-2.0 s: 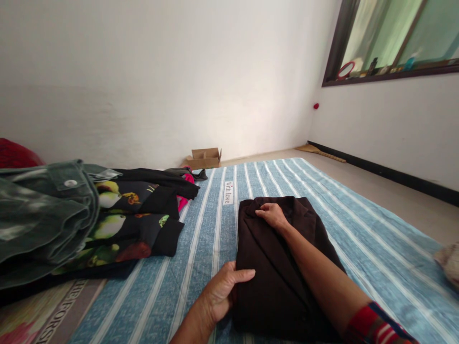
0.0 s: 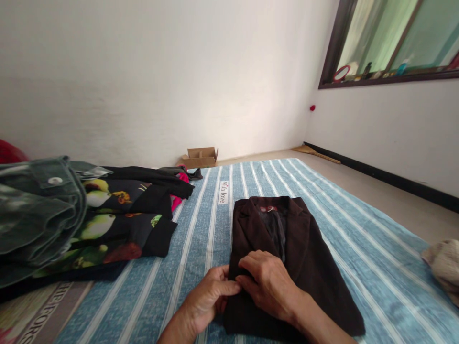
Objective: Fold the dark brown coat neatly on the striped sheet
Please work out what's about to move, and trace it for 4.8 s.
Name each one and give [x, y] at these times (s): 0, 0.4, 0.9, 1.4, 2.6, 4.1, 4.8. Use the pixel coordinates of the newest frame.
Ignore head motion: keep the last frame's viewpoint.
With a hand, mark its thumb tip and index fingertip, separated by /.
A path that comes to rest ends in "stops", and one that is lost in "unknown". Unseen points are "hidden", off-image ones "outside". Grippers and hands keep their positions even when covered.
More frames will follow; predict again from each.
left hand: [243, 289]/[247, 276] [239, 296]/[245, 282] [240, 288]/[240, 288] [241, 282]/[238, 288] [240, 282]/[240, 290] stops
right hand: [240, 279]/[244, 279] [239, 278]/[243, 277] [240, 278]/[244, 279] [240, 279]/[245, 280] [311, 208]/[311, 211] [318, 213]/[320, 215] [317, 214]/[319, 215]

